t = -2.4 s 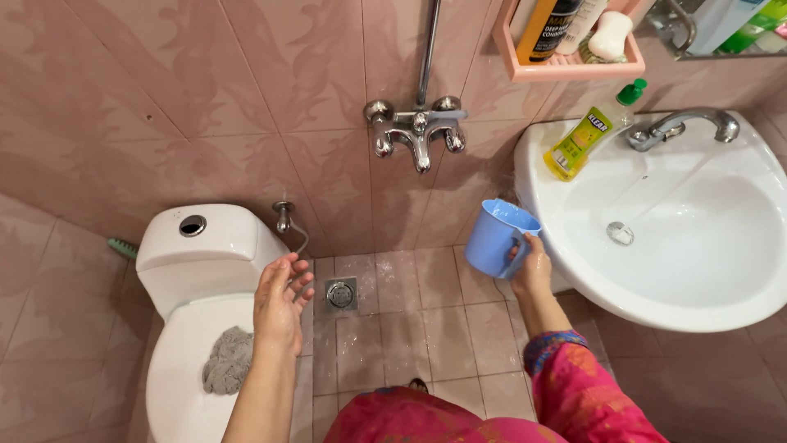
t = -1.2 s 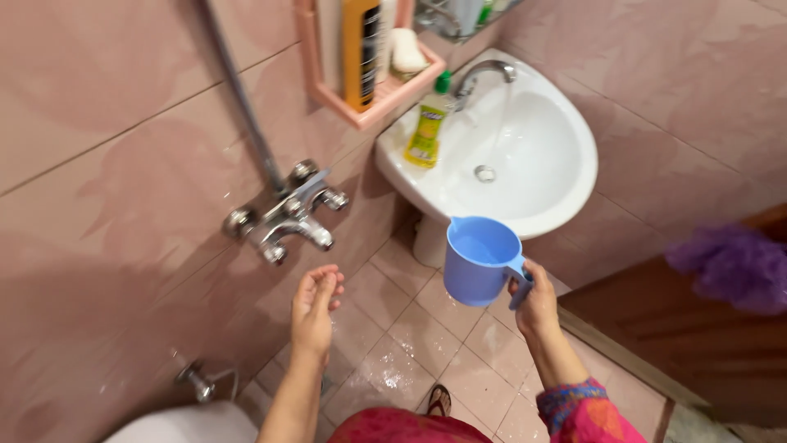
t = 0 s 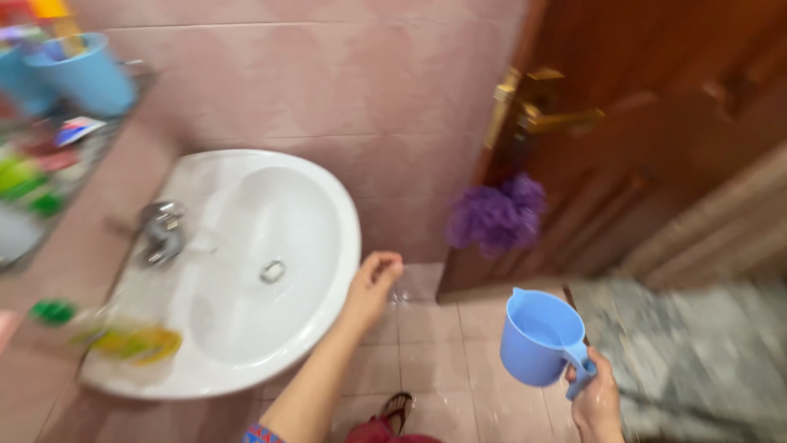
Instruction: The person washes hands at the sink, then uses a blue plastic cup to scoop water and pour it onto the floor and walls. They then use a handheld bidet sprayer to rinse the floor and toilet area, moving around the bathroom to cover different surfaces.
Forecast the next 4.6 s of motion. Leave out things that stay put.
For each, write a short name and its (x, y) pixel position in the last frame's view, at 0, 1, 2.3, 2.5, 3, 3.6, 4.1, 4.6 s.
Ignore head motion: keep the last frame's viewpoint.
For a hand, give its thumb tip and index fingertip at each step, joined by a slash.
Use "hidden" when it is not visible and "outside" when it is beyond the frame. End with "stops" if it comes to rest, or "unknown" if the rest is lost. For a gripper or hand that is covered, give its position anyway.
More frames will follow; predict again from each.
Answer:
blue plastic mug with spout: (541, 337) (533, 363) (414, 304) (382, 271) outside (465, 18) outside (275, 203)
wooden door with one lilac side: (621, 141) (580, 75) (447, 242) stops
left hand: (400, 266)/(399, 261) (480, 130)/(452, 102) (293, 240)/(296, 235) (272, 221)/(275, 216) (235, 85)/(235, 86) (262, 125)/(266, 130) (218, 211)/(221, 219) (199, 228)/(206, 229)
right hand: (592, 347)/(579, 352) (599, 396)/(567, 390) (456, 306)/(457, 310) (417, 273)/(417, 270) outside outside (465, 19)/outside (282, 189)/(294, 194)

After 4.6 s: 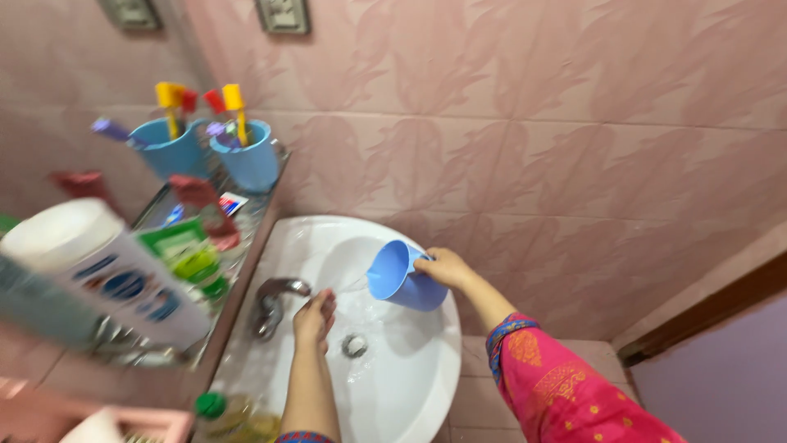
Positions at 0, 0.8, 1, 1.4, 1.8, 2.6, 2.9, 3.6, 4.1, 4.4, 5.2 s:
blue plastic mug with spout: (405, 277) (357, 311) (355, 300) (345, 310) (345, 336) (331, 368) (336, 392) (343, 403) (339, 390) stops
left hand: (325, 293)/(329, 293) (320, 301)/(312, 300) (336, 313)/(317, 318) (337, 334)/(326, 321) (338, 363)/(325, 343) (338, 391)/(320, 366) (346, 407)/(327, 385) (352, 405)/(333, 396) (352, 354)/(346, 359) (332, 316)/(343, 314) (297, 391)/(309, 382)
right hand: (416, 264)/(421, 267) (380, 308)/(381, 314) (380, 305)/(380, 309) (389, 305)/(381, 311) (392, 357)/(389, 359) (386, 373)/(380, 367) (396, 332)/(391, 324) (334, 351)/(334, 359) (339, 349)/(339, 358) (373, 340)/(370, 348) (304, 362)/(314, 375)

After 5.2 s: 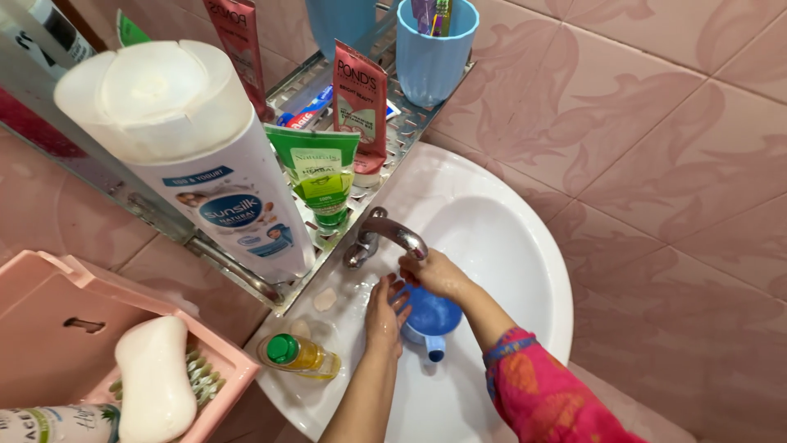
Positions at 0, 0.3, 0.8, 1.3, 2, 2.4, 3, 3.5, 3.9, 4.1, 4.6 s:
blue plastic mug with spout: (429, 311) (429, 311) (429, 311) (429, 311) (429, 311) (461, 298) (673, 391) outside hidden hidden outside
left hand: (384, 278)/(393, 275) (428, 259)/(440, 259) (446, 256)/(448, 256) (434, 290)/(415, 267) (435, 268)/(435, 260) (405, 273)/(405, 262) (527, 251)/(516, 234) (646, 205)/(635, 191) outside/(786, 188) outside (778, 254)/(739, 232)
right hand: (402, 257)/(404, 273) (470, 258)/(457, 269) (469, 269)/(461, 276) (430, 264)/(426, 276) (463, 352)/(471, 342) (442, 314)/(447, 308) (616, 343)/(601, 337) outside unknown

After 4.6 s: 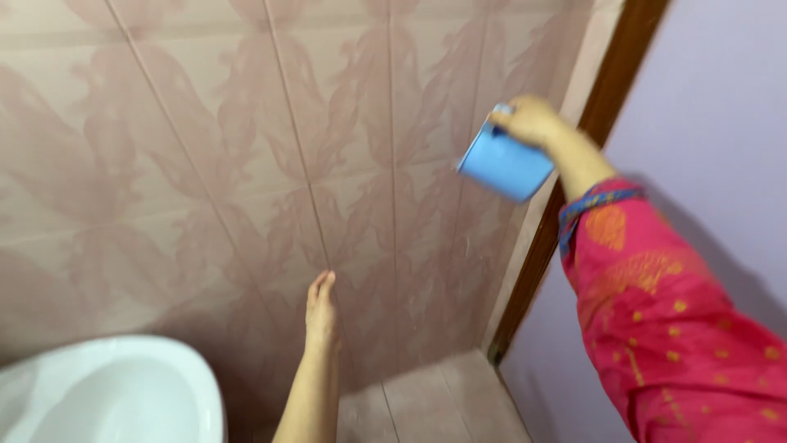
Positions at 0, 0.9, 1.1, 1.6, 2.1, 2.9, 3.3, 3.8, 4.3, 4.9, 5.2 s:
blue plastic mug with spout: (505, 159) (450, 170) (350, 257) (226, 417) outside outside outside outside stops
left hand: (331, 273)/(327, 268) (310, 311)/(306, 310) (278, 333)/(275, 332) (179, 437)/(184, 435) outside outside outside outside outside outside outside
right hand: (489, 119)/(504, 127) (417, 204)/(425, 192) (346, 257)/(355, 238) (262, 395)/(270, 391) (266, 438)/(273, 438) outside/(288, 440) outside/(290, 440) outside/(273, 434) outside outside (218, 417)/(219, 424)

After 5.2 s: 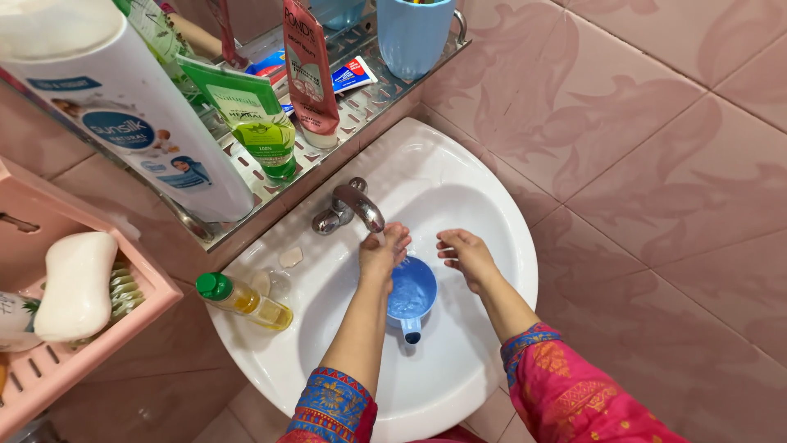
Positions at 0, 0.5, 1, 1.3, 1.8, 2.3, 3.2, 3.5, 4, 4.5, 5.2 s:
blue plastic mug with spout: (408, 293) (408, 293) (408, 293) (408, 293) (408, 293) (408, 293) (422, 291) (426, 307) outside outside outside
left hand: (398, 227)/(400, 227) (361, 275)/(374, 280) (356, 284)/(368, 281) (357, 286)/(369, 282) (354, 293)/(365, 288) (353, 318)/(361, 313) (378, 354)/(380, 343) (383, 373)/(388, 360) (434, 405)/(441, 388) outside outside
right hand: (444, 235)/(438, 238) (367, 250)/(371, 263) (361, 239)/(368, 252) (375, 256)/(384, 273) (399, 214)/(405, 209) (443, 248)/(454, 246) (438, 311)/(437, 312) (449, 322)/(445, 332) outside outside outside

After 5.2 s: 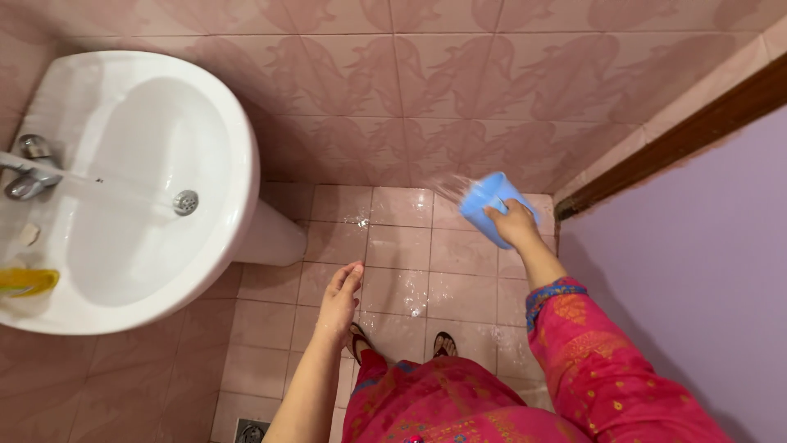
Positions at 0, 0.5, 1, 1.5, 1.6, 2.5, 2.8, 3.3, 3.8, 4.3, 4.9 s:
blue plastic mug with spout: (496, 208) (523, 208) (601, 244) (533, 167) (528, 169) (403, 185) (247, 173) (238, 215) (240, 208) stops
left hand: (358, 269)/(362, 263) (389, 256)/(391, 253) (419, 231)/(419, 229) (393, 217)/(393, 214) (391, 218)/(391, 215) (317, 255)/(328, 247) (230, 267)/(247, 255) (178, 319)/(195, 306) (175, 420)/(190, 403) outside outside
right hand: (484, 209)/(501, 208) (561, 212)/(551, 217) (576, 234)/(595, 230) (487, 205)/(504, 190) (486, 207)/(502, 192) (406, 221)/(417, 203) (307, 197)/(311, 193) (261, 211)/(266, 213) (240, 215)/(238, 199) (177, 369)/(165, 353) outside

